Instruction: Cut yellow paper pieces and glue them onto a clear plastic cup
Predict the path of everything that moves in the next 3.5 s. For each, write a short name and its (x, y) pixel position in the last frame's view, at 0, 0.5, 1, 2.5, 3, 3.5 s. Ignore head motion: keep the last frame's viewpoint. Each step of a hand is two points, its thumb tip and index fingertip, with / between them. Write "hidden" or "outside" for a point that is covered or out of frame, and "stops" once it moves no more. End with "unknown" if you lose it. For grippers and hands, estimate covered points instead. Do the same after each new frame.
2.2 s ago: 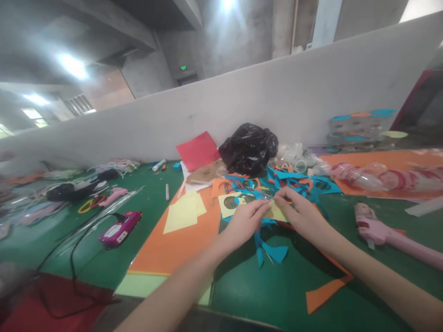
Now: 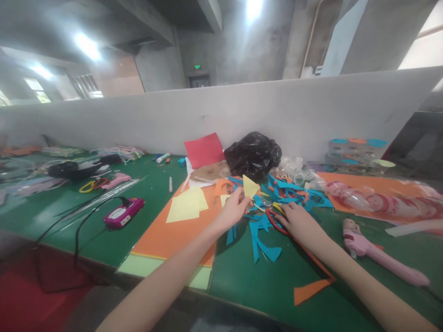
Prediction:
folded yellow paper piece: (250, 187) (247, 181) (239, 178) (275, 205) (276, 213) (274, 217)
scissors with red and yellow handles: hidden (273, 204) (292, 191) (279, 197) (281, 196) (283, 194)
left hand: (251, 197)/(248, 199) (246, 191)/(245, 197) (241, 187)/(240, 192) (268, 212)/(271, 213) (271, 220)/(274, 219) (261, 214)/(257, 222)

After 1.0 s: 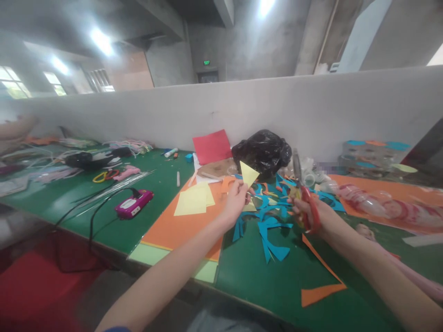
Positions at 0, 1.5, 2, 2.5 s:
folded yellow paper piece: (248, 175) (284, 204) (285, 213) (282, 216)
scissors with red and yellow handles: (302, 191) (289, 196) (291, 195) (293, 194)
left hand: (250, 184)/(248, 189) (277, 211)/(279, 212) (279, 219)/(282, 219) (269, 212)/(265, 220)
right hand: (289, 200)/(290, 203) (290, 205)/(276, 209) unknown

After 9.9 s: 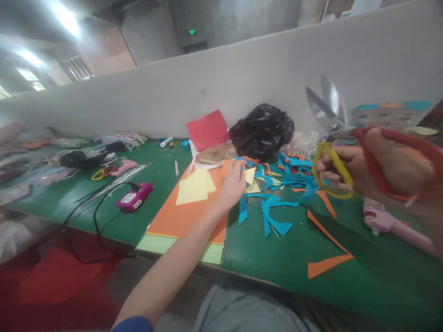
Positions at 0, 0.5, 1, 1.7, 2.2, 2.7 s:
folded yellow paper piece: (249, 175) (268, 178) (254, 165) (260, 162) (269, 176) (278, 179)
scissors with red and yellow handles: hidden (328, 156) (310, 166) (296, 175) (305, 168) (303, 171)
left hand: (243, 174)/(250, 166) (256, 173)/(263, 163) (250, 169)/(248, 160) (254, 167)/(252, 161) (264, 176)/(267, 174) (279, 186)/(277, 182)

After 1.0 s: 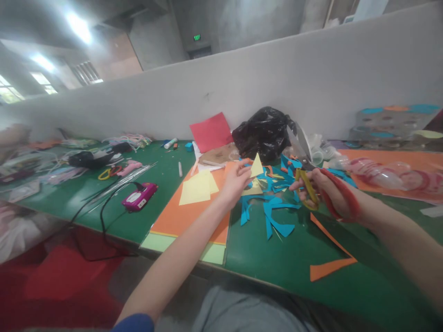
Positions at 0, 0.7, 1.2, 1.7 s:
folded yellow paper piece: (257, 167) (262, 164) (271, 178) (280, 181)
scissors with red and yellow handles: (312, 169) (298, 177) (307, 170) (305, 173)
left hand: (252, 171)/(250, 162) (256, 169)/(254, 163) (266, 177)/(269, 176) (282, 188)/(279, 184)
right hand: (310, 168)/(291, 189) (288, 179)/(297, 196) (294, 171)/(306, 186) (283, 186)/(297, 188)

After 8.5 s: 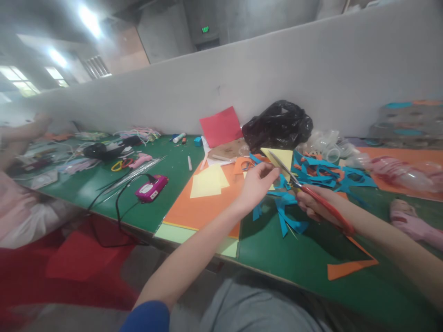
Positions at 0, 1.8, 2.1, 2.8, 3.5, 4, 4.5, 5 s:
folded yellow paper piece: (280, 159) (283, 162) (283, 162) (286, 166) (279, 170) (272, 154) (273, 159) (274, 163)
scissors with red and yellow handles: (298, 185) (299, 186) (299, 186) (301, 184) (304, 182) (321, 170) (320, 173) (314, 180)
left hand: (280, 168)/(277, 176) (279, 170)/(278, 177) (280, 171)/(279, 178) (283, 175)/(282, 180) (282, 172)/(279, 178) (278, 158)/(274, 167) (283, 169)/(281, 154) (278, 172)/(278, 172)

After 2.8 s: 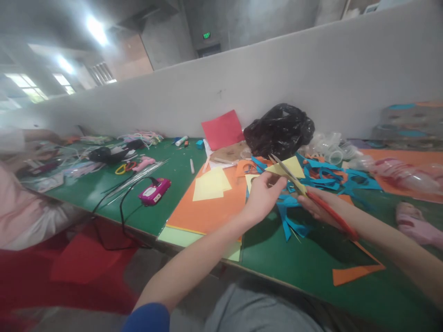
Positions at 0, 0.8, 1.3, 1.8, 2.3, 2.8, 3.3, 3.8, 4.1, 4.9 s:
folded yellow paper piece: (288, 169) (281, 173) (274, 156) (275, 161) (277, 166) (278, 170) (285, 172) (298, 181) (302, 181) (300, 177)
scissors with red and yellow handles: (304, 187) (307, 184) (324, 173) (323, 175) (317, 182) (308, 186) (312, 187) hidden hidden hidden
left hand: (286, 178)/(285, 183) (284, 174)/(282, 180) (280, 161)/(276, 170) (286, 171)/(283, 156) (281, 175)/(280, 174) (274, 161)/(277, 159) (287, 168)/(284, 164) (308, 174)/(298, 169) (300, 169)/(301, 170) (297, 178)/(300, 169)

